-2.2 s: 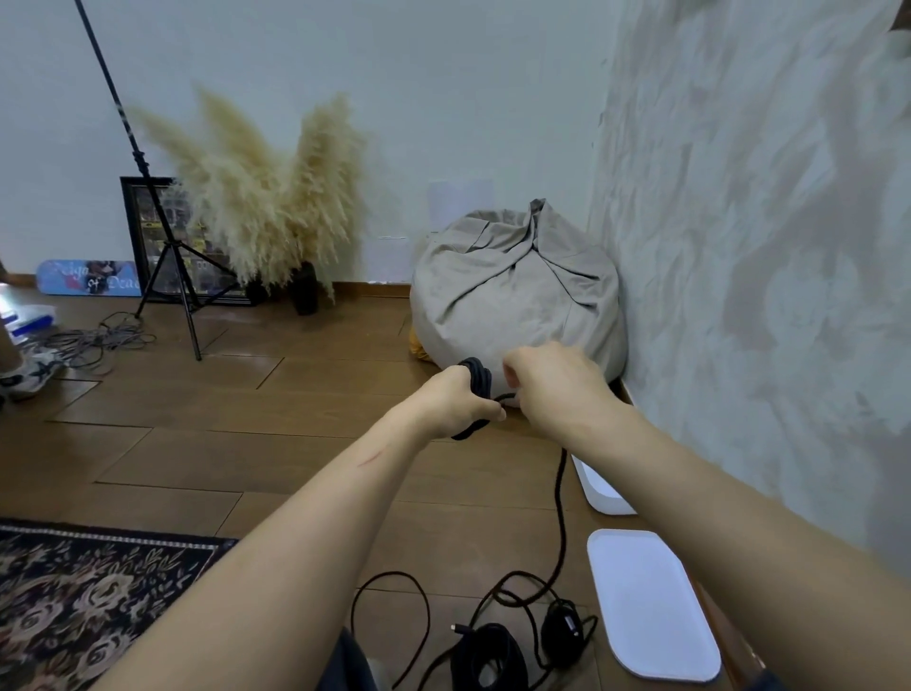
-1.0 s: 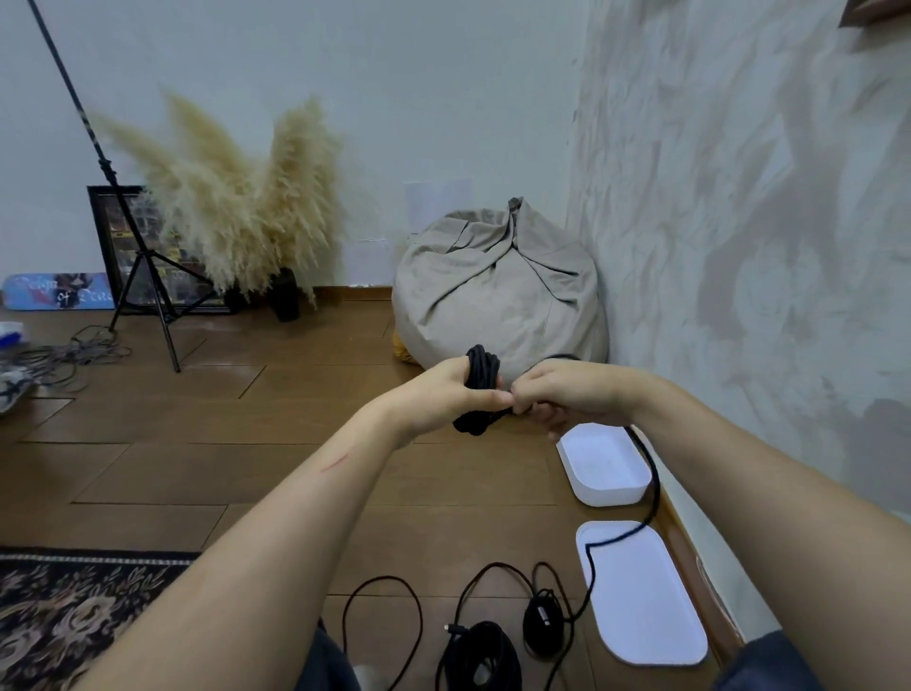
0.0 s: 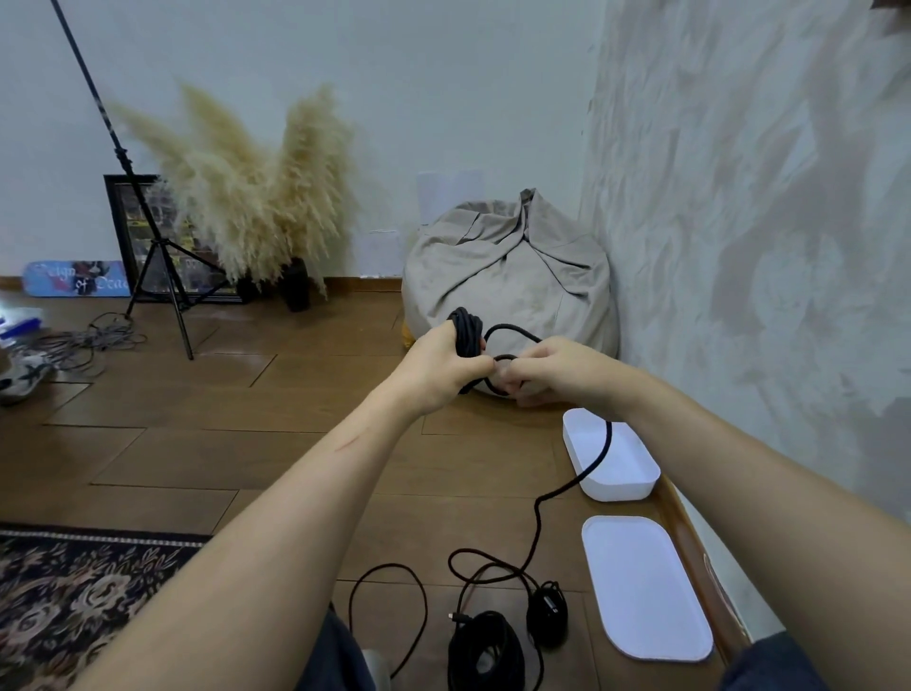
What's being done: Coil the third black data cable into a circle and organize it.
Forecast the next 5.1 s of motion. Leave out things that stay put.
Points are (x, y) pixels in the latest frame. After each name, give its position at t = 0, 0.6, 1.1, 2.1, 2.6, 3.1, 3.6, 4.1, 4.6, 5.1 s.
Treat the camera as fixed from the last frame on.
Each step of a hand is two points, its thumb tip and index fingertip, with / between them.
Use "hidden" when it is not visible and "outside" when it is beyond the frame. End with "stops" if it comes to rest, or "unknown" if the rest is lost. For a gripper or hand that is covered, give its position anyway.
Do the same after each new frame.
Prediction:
black data cable: (467, 342) (433, 329) (407, 344) (489, 361) (494, 348) (469, 317) (526, 363) (519, 334) (522, 328) (442, 279)
left hand: (494, 362)/(474, 359) (459, 346)/(432, 350) (434, 351)/(423, 357) (485, 299)/(524, 352) (493, 286)/(531, 332) (460, 272)/(493, 301) (543, 274)/(559, 338) (547, 325)/(545, 355) (561, 340)/(557, 326) (480, 276)/(467, 275)
right hand: (497, 379)/(516, 400) (490, 365)/(494, 372) (532, 362)/(539, 341) (497, 326)/(503, 338) (505, 302)/(508, 318) (470, 336)/(474, 351) (513, 289)/(544, 294) (542, 288)/(540, 286) (537, 284)/(518, 287) (455, 370)/(448, 388)

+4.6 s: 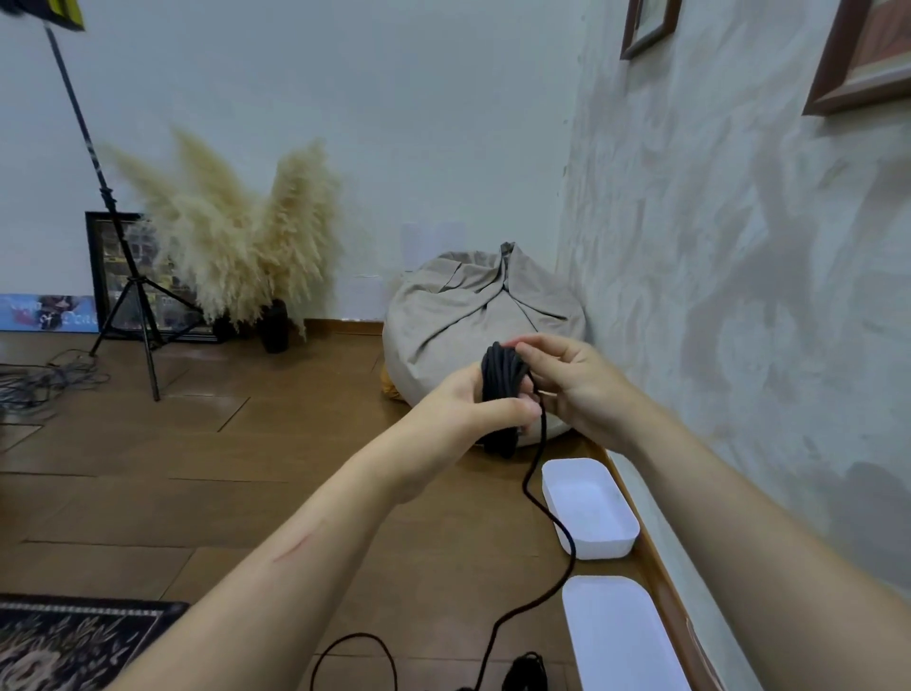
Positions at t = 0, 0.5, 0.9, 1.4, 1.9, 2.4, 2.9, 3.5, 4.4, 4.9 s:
black data cable: (501, 390) (424, 338) (454, 394) (498, 376) (505, 399) (486, 368) (414, 354) (487, 395) (496, 414) (504, 414)
left hand: (539, 405)/(535, 390) (461, 337)/(448, 334) (467, 361)/(468, 389) (526, 378)/(518, 402) (516, 342)/(539, 389) (496, 328)/(508, 346) (446, 350)/(432, 364) (518, 398)/(512, 401) (521, 381)/(527, 405) (529, 386)/(533, 412)
right hand: (516, 347)/(498, 349) (434, 428)/(426, 447) (492, 349)/(493, 375) (526, 315)/(526, 325) (526, 323)/(519, 333) (473, 380)/(465, 399) (457, 395)/(455, 417) (493, 363)/(501, 374) (510, 352)/(513, 351) (528, 355)/(523, 359)

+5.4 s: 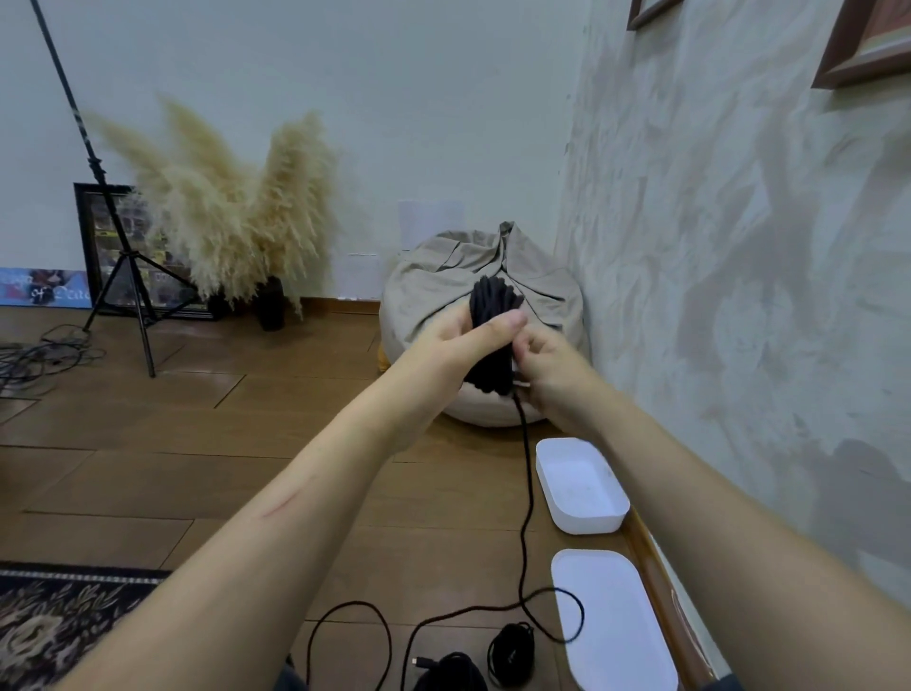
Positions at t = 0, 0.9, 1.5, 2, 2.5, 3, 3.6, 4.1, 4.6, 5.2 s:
black data cable: (492, 342) (476, 368) (483, 335) (483, 336) (498, 334) (385, 319) (475, 355) (438, 341) (478, 349) (412, 301)
left hand: (522, 312)/(523, 333) (489, 294)/(502, 340) (502, 321)/(503, 349) (505, 320)/(504, 346) (523, 326)/(528, 342) (424, 317)/(393, 313) (500, 345)/(492, 374) (465, 318)/(458, 357) (490, 304)/(504, 335) (442, 284)/(434, 315)
right hand: (494, 339)/(479, 343) (483, 309)/(491, 330) (511, 290)/(483, 287) (507, 287)/(480, 292) (507, 305)/(493, 311) (447, 376)/(445, 394) (491, 319)/(495, 324) (507, 323)/(502, 336) (501, 287)/(480, 286) (425, 379)/(417, 401)

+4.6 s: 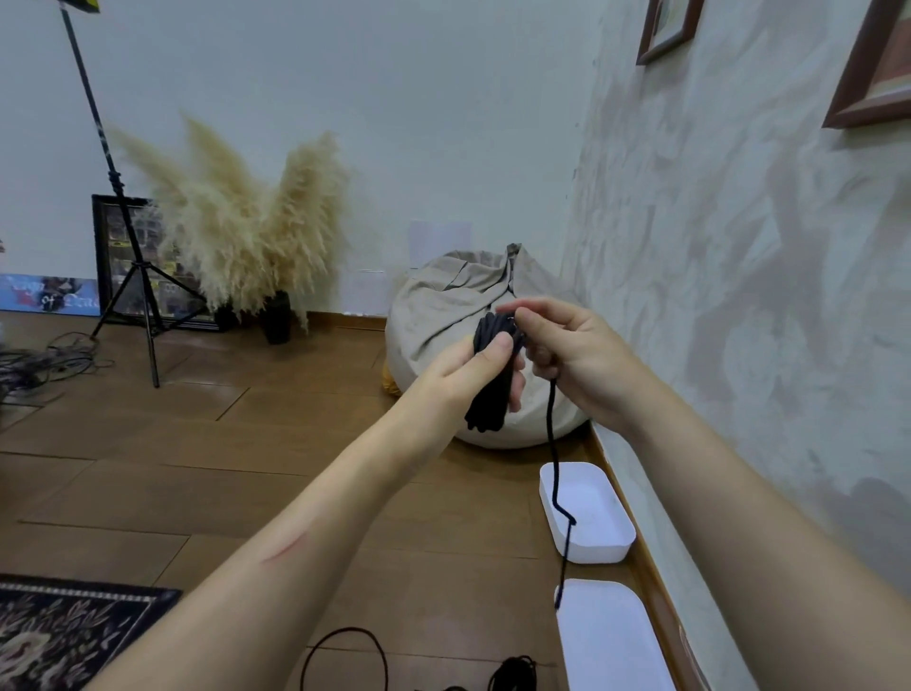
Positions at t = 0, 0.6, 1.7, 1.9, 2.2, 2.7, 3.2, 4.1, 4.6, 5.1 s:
black data cable: (494, 376) (427, 325) (503, 394) (500, 395) (493, 395) (480, 363) (461, 372) (484, 384) (471, 367) (487, 387)
left hand: (509, 333)/(521, 364) (459, 310)/(448, 339) (529, 384)/(530, 400) (518, 375)/(523, 402) (506, 350)/(518, 388) (506, 353)/(497, 383) (483, 370)/(482, 390) (505, 355)/(509, 387) (490, 353)/(493, 383) (507, 386)/(496, 421)
right hand: (518, 315)/(497, 312) (438, 403)/(429, 425) (509, 335)/(537, 384) (513, 351)/(521, 369) (512, 346)/(505, 347) (505, 321)/(478, 315) (490, 365)/(455, 325) (512, 338)/(488, 335) (502, 364)/(464, 312) (509, 387)/(463, 357)

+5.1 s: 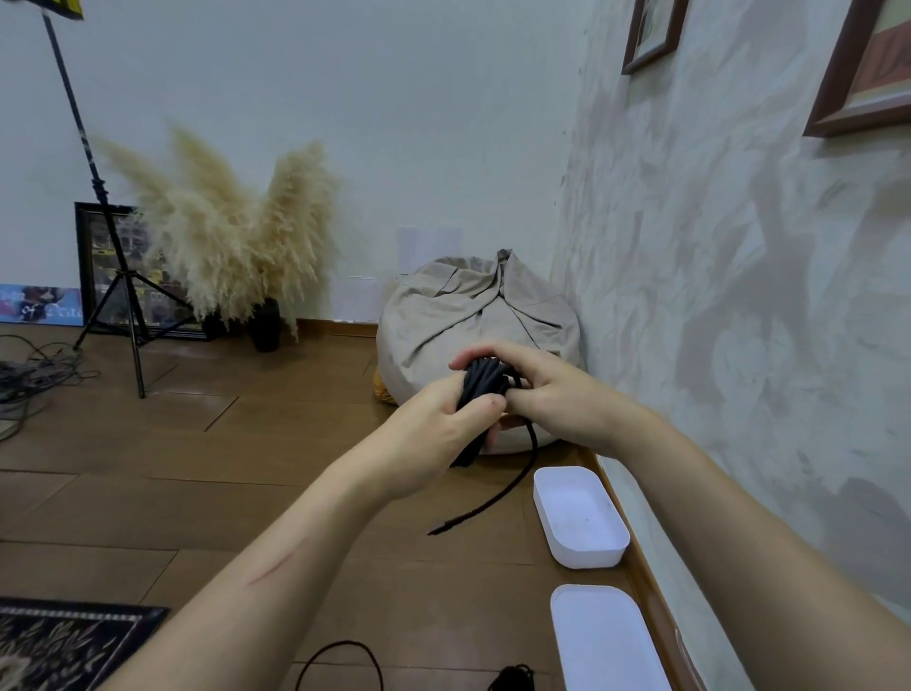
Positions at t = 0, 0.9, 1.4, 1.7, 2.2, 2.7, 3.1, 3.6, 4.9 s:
black data cable: (481, 396) (481, 407) (474, 404) (460, 391) (457, 402) (451, 388) (422, 366) (401, 359) (430, 397)
left hand: (501, 394)/(490, 430) (486, 376)/(485, 416) (485, 376)/(485, 410) (475, 369)/(476, 394) (471, 370)/(480, 389) (447, 344)/(475, 371) (414, 327)/(429, 344) (400, 323)/(404, 339) (436, 359)/(441, 372)
right hand: (503, 395)/(456, 366) (520, 366)/(503, 364) (497, 371)/(488, 370) (491, 390)/(472, 365) (482, 391)/(464, 361) (468, 390)/(448, 362) (440, 409)/(417, 399) (399, 408)/(420, 374) (470, 396)/(454, 389)

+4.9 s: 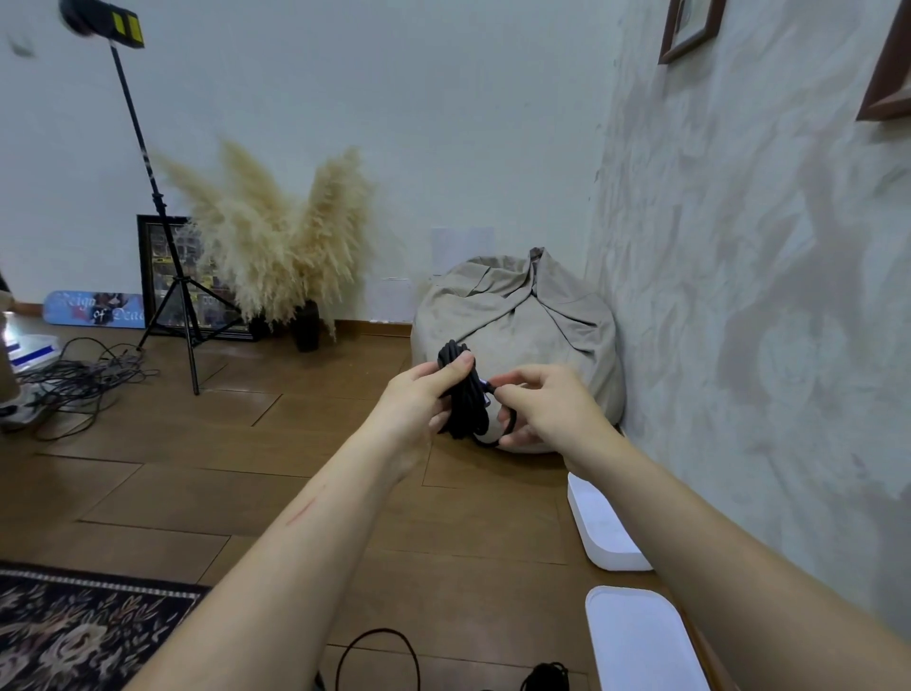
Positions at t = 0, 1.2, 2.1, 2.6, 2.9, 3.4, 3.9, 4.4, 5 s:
black data cable: (464, 393) (479, 380) (511, 414) (518, 416) (522, 415) (520, 445) (506, 466) (501, 475) (501, 480)
left hand: (470, 357)/(475, 369) (500, 362)/(504, 357) (535, 420)/(533, 406) (517, 416)/(512, 399) (485, 398)/(501, 392) (495, 420)/(478, 426) (455, 421)/(469, 418) (471, 423)/(479, 401) (471, 452)/(487, 460)
right hand: (503, 392)/(487, 386) (512, 372)/(495, 373) (505, 385)/(516, 380) (499, 401)/(509, 384) (518, 402)/(522, 380) (516, 432)/(515, 410) (498, 455)/(491, 431) (496, 470)/(482, 438) (499, 447)/(483, 436)

